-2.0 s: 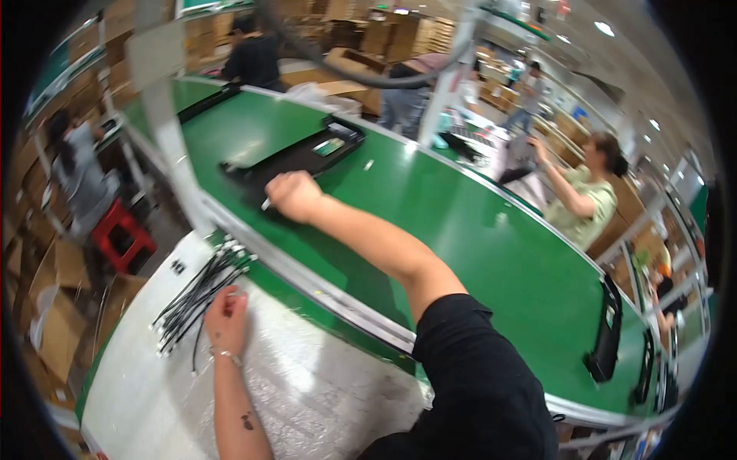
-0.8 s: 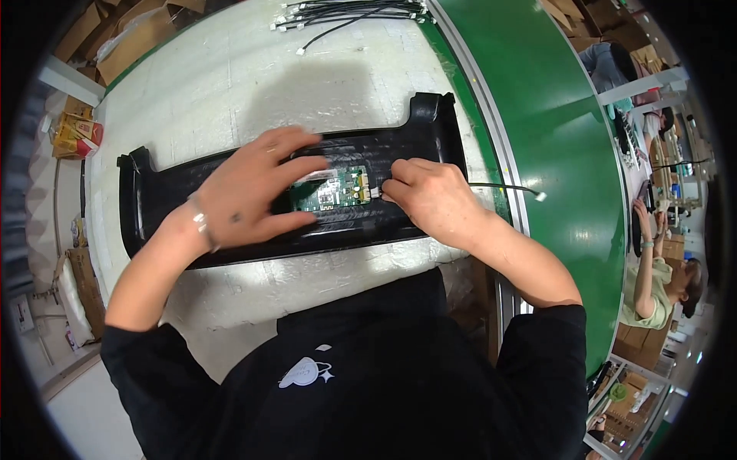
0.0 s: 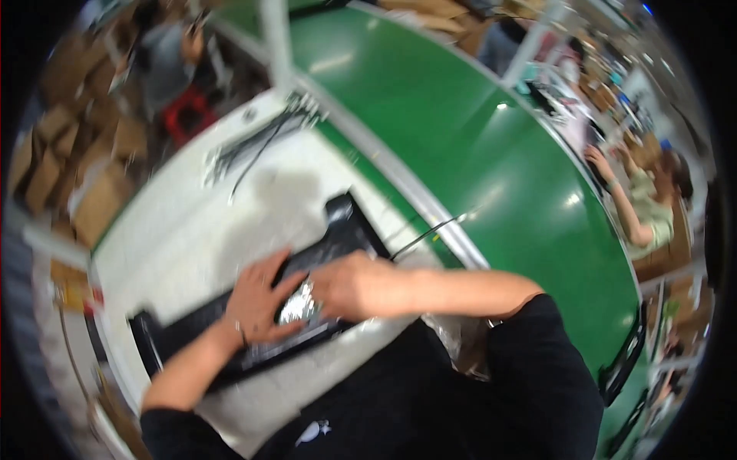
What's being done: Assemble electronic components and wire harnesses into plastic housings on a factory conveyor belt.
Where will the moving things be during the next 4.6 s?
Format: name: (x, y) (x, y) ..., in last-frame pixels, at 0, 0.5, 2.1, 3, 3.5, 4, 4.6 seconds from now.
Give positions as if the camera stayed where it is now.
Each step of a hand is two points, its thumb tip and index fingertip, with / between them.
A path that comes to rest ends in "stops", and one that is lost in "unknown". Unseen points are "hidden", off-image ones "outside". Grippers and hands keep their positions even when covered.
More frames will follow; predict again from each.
black plastic housing with circuit board: (265, 305) (310, 199) (571, 134) stops
black cable with white connectors: (403, 250) (463, 199) (596, 230) stops
black cable with white connectors: hidden hidden hidden hidden (364, 164) (337, 185) (339, 184)
left hand: (299, 321)/(302, 273) (279, 356)/(280, 356) unknown
right hand: (333, 313)/(332, 300) (405, 252)/(422, 246) (246, 164)/(240, 152) (297, 135)/(277, 127) (300, 152)/(290, 142) (281, 175)/(283, 170) (277, 178)/(276, 174)

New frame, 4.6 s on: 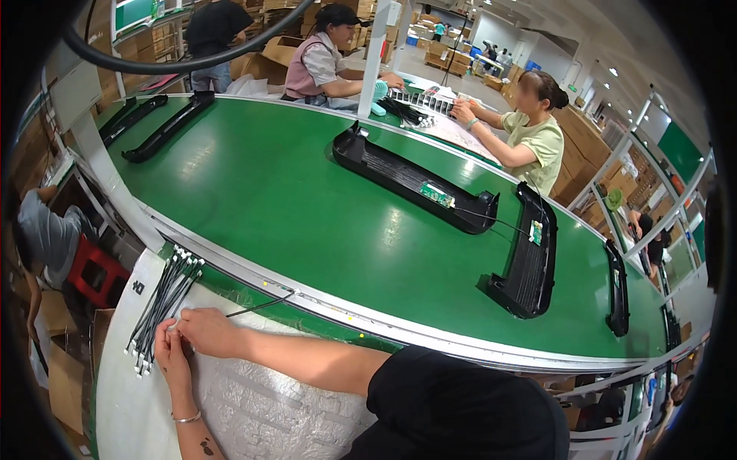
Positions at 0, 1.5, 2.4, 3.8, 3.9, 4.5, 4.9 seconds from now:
black cable with white connectors: (240, 313) (225, 303) stops
bundle of black cables: (164, 305) (159, 290) (149, 288) (127, 321) (126, 323) (112, 326) (160, 329)
left hand: (172, 327)/(177, 322) (150, 328)/(131, 312) (146, 325)/(135, 317) (138, 317)/(144, 332) (136, 317)/(143, 332) (135, 315)/(141, 327) (144, 327)/(140, 327)

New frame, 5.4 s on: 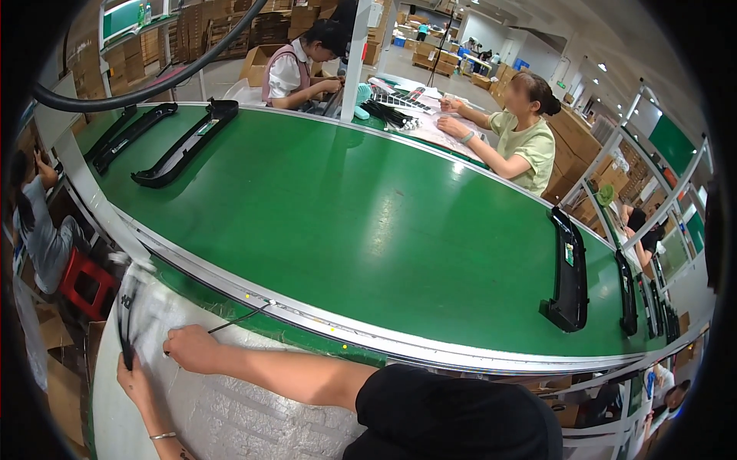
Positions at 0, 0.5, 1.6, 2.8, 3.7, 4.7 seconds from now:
bundle of black cables: (127, 331) (123, 331) (134, 332) (81, 363) (171, 312) hidden
left hand: (135, 354)/(130, 350) (137, 347)/(141, 359) (144, 343)/(151, 357) (107, 352)/(119, 370) (160, 355)/(151, 350) (91, 378)/(106, 393)

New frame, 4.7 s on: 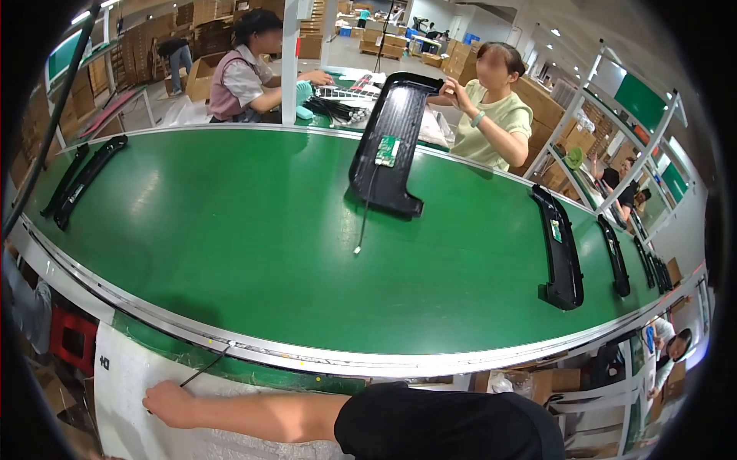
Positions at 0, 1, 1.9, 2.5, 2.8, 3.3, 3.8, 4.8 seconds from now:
bundle of black cables: hidden hidden (93, 393) (107, 377) (111, 374) (109, 378) (113, 372) (117, 371)
left hand: (95, 449)/(112, 459) (92, 446)/(108, 446) (117, 417)/(127, 432) (126, 406)/(131, 418) (130, 403)/(134, 417) (129, 409)/(131, 415) (129, 403)/(133, 412) (134, 407)/(138, 415)

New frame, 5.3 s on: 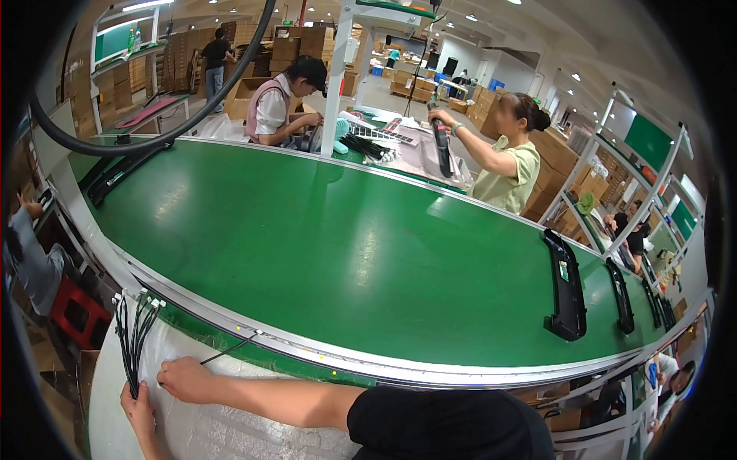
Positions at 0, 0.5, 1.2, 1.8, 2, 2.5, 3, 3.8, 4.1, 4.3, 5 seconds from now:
black plastic housing with circuit board: hidden hidden hidden (227, 215) (227, 215) (227, 215) (227, 215) (227, 215) (227, 215) (227, 215) (266, 231)
black cable with white connectors: (208, 360) (208, 359) (203, 363) (207, 361) (215, 354) (206, 361) (213, 364) (213, 366) (210, 367) (211, 368) (219, 203)
bundle of black cables: (132, 345) (135, 345) (137, 343) (70, 379) (140, 353) (134, 357) stops
left hand: (141, 382)/(143, 389) (141, 381)/(143, 388) (145, 382)/(145, 389) (92, 387)/(103, 397) (132, 392)/(126, 388) (131, 392)/(122, 391) (134, 396)/(119, 392) (133, 386)/(117, 373) (154, 384)/(153, 387) (155, 386)/(154, 389) (163, 384)/(159, 388)
right hand: (168, 386)/(169, 383) (169, 386)/(170, 382) (167, 394)/(171, 393) (170, 390)/(169, 391) (175, 385)/(174, 384) (172, 389)/(171, 388) (179, 388)/(174, 382) (174, 386)/(174, 380) (169, 387)/(170, 381) (170, 388)/(172, 383) (219, 213)/(228, 209)

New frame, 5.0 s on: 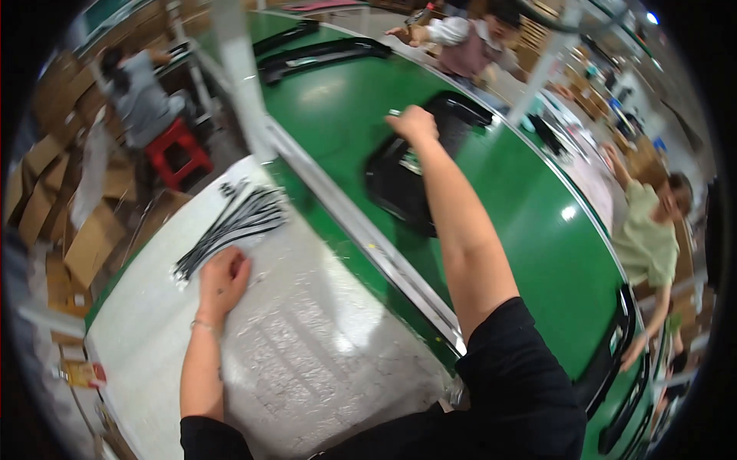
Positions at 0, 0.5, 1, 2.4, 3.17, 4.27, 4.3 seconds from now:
black plastic housing with circuit board: (420, 161) (430, 164) (330, 323) (295, 387) (291, 403) (362, 392) (365, 395)
black cable with white connectors: (395, 113) (396, 133) (391, 342) (435, 394) (432, 362) (461, 358) (468, 356)
left hand: (247, 262)/(239, 264) (236, 254)/(227, 259) (289, 451)/(281, 436) (315, 381)/(317, 393) (336, 410)/(324, 368) (248, 375)/(214, 311) (262, 393)/(239, 336)
right hand: (392, 122)/(401, 122) (398, 150)/(406, 148) (323, 401)/(326, 393) (337, 391)/(338, 385) (372, 374)/(374, 373) (374, 431)/(381, 419) (376, 429)/(385, 419)

